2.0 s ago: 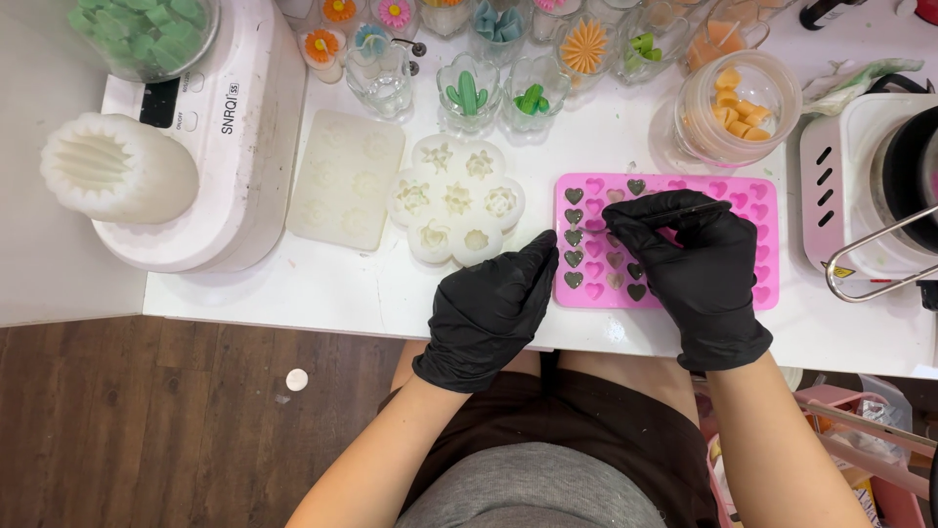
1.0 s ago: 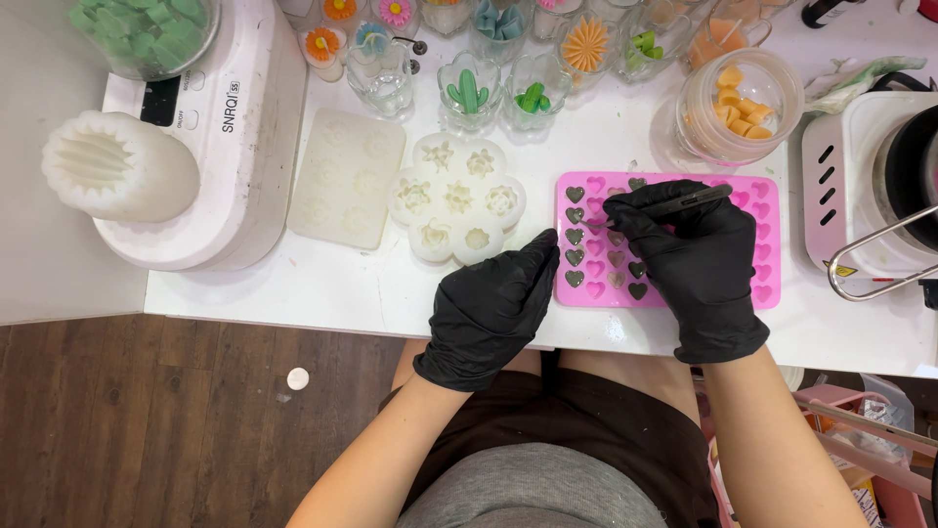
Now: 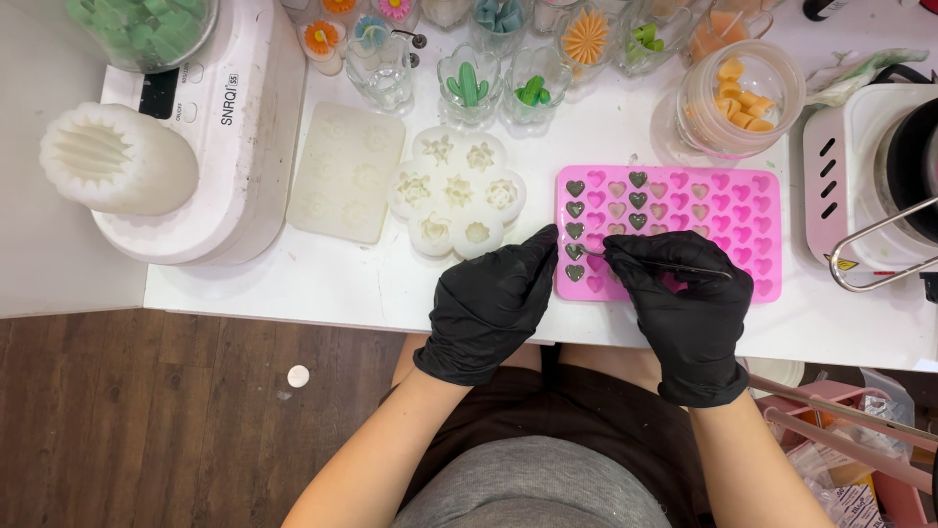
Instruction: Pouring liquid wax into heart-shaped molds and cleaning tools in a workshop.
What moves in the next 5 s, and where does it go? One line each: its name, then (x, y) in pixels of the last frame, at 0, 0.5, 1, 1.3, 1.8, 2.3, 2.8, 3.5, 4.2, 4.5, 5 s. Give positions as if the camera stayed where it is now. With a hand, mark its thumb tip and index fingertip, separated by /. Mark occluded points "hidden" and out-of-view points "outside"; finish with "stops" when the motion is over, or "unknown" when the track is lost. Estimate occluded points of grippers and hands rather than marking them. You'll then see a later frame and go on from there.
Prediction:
metal tweezers: (660, 264) (653, 240) (654, 263) (659, 263) (658, 272) (642, 252) (650, 243) (642, 226) (714, 267) (900, 378) (820, 360)
left hand: (546, 264)/(553, 229) (544, 263)/(551, 229) (546, 265)/(553, 230) (547, 264)/(552, 229) (546, 264)/(554, 229) (542, 266)/(553, 228) (542, 266)/(555, 229) (545, 266)/(554, 232) (546, 270)/(556, 231) (559, 273)/(579, 238) (805, 218)/(844, 177)
right hand: (609, 259)/(623, 245) (606, 237)/(617, 219) (616, 248)/(631, 234) (619, 248)/(636, 234) (608, 258)/(628, 248) (597, 247)/(608, 229) (597, 250)/(608, 229) (596, 240)/(607, 225) (667, 270)/(672, 247) (866, 362)/(898, 355) (807, 384)/(832, 339)

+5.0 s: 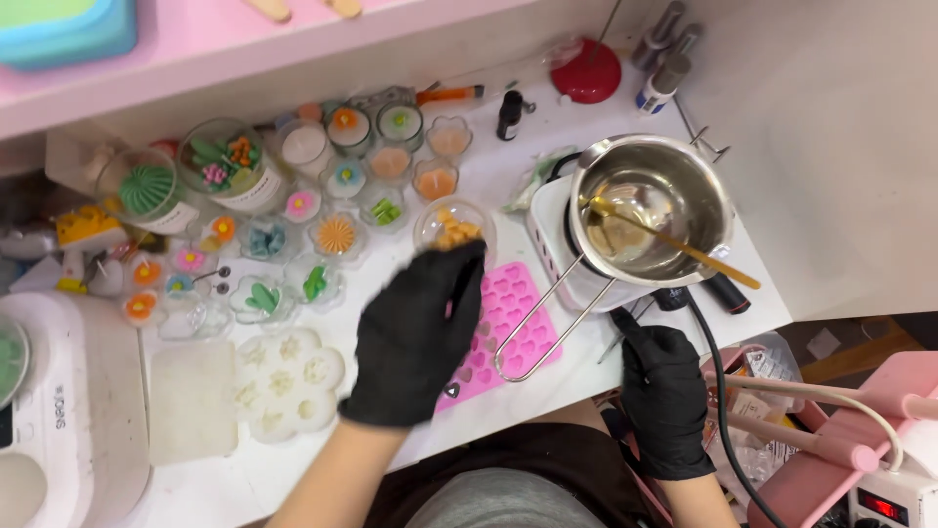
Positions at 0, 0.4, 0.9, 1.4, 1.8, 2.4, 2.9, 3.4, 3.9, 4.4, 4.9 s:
green-stained white tissue: (536, 179) (536, 165) (726, 270) (847, 320) (931, 318) (847, 243) (716, 165) (628, 264) (627, 250) (640, 213) (686, 225)
long gold spoon: (674, 243) (674, 243) (674, 243) (674, 243) (629, 212) (673, 168) (501, 198) (544, 237) stops
steel melting pot with wire handle: (649, 211) (649, 211) (649, 211) (649, 211) (649, 211) (649, 211) (649, 211) (635, 225) (645, 222) (653, 220) (654, 224)
left hand: (479, 281)/(481, 246) (494, 180)/(496, 171) (671, 286)/(673, 281) (757, 266)/(756, 279) (709, 292)/(728, 274) (574, 104)/(588, 107) (600, 293)/(565, 223) (577, 306)/(542, 270) (579, 308)/(549, 261) (590, 304)/(557, 268) (583, 305)/(561, 259)
right hand: (634, 354)/(621, 315) (652, 357)/(662, 312) (741, 353)/(723, 292) (792, 362)/outside (926, 350)/outside (871, 258)/(866, 229) (751, 178)/(719, 109) (633, 273)/(594, 263) (645, 253)/(626, 245) (679, 222)/(635, 203) (699, 237)/(658, 216)

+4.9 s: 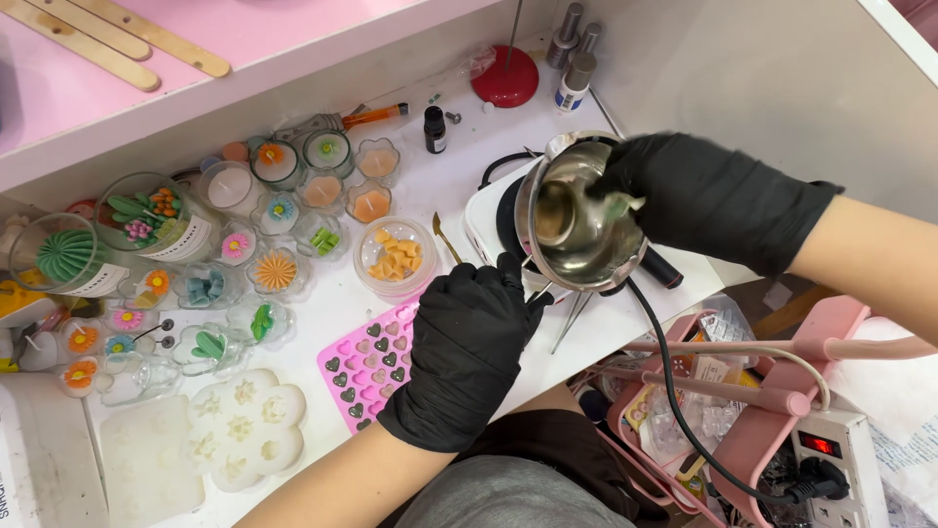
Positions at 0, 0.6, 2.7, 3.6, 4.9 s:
green-stained white tissue: (616, 208) (595, 241) hidden (713, 225) (713, 225)
long gold spoon: (451, 249) (451, 249) (451, 249) (451, 249) (638, 220)
steel melting pot with wire handle: (586, 213) (583, 199) (617, 195) stops
small flower-shaped glass cup: (208, 285) (208, 285) (208, 285) (234, 297) (619, 176)
blue wax pieces: (207, 285) (207, 285) (207, 285) (245, 292) (604, 177)
left hand: (532, 300)/(504, 260) (542, 291)/(505, 278) (181, 463)/(147, 431) (267, 310)/(210, 280) (628, 212)/(636, 144)
right hand: (630, 217)/(590, 203) (599, 240)/(580, 229) (639, 371)/(612, 342) (553, 328)/(557, 293) (648, 218)/(654, 187)

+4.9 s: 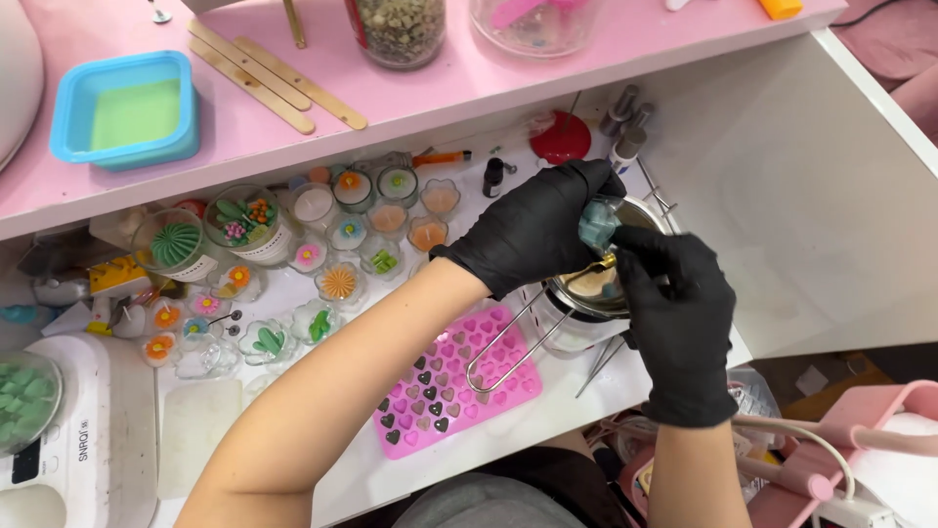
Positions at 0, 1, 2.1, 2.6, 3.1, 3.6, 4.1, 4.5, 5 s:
metal tweezers: (601, 365) (601, 365) (601, 365) (601, 365) (601, 365) (601, 365) (601, 365) (584, 381) (563, 401)
long gold spoon: (610, 260) (636, 256) (555, 263) stops
steel melting pot with wire handle: (613, 261) (613, 261) (613, 261) (613, 261) (613, 261) (620, 233) (618, 229) (629, 222) (629, 222)
small flower-shaped glass cup: (598, 223) (600, 245) (296, 301) (288, 295) (295, 291) (301, 287) (293, 293) stops
blue wax pieces: (596, 226) (587, 248) (604, 260) (604, 260) (604, 260) (604, 260) (571, 247) (554, 258) (554, 258)
left hand: (607, 254)/(616, 199) (594, 263)/(603, 211) (336, 317)/(306, 261) (309, 308)/(276, 265) (320, 291)/(288, 269) (320, 296)/(284, 279) (288, 303)/(246, 288) (292, 346)/(264, 335) (345, 402)/(333, 386)
right hand: (624, 262)/(631, 237) (649, 259)/(647, 237) (661, 408)/(652, 384) (641, 396)/(641, 374) (629, 400)/(625, 375) (529, 328)/(501, 316) (539, 354)/(523, 349) (656, 340)/(596, 362) (612, 372)/(597, 344)

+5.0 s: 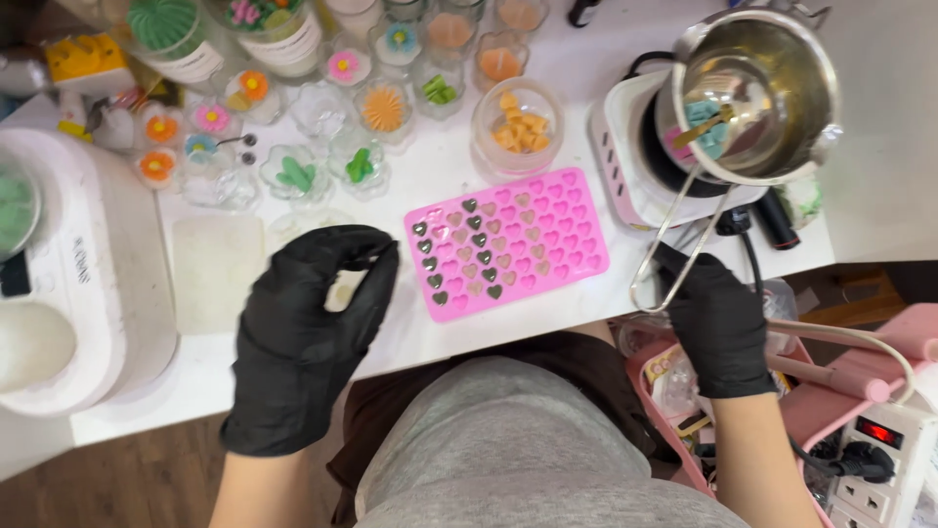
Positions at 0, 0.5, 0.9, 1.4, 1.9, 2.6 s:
metal tweezers: (633, 301) (601, 324) (537, 349) (516, 229) (515, 237) (490, 247)
left hand: (380, 261)/(369, 239) (477, 348)/(477, 291) (476, 380)/(483, 359) (419, 307)/(409, 275) (411, 265)/(414, 245) (419, 262)/(413, 263)
right hand: (669, 284)/(663, 251) (615, 333)/(627, 316) (509, 348)/(500, 323) (477, 244)/(473, 218) (479, 239)/(480, 225) (464, 258)/(468, 236)

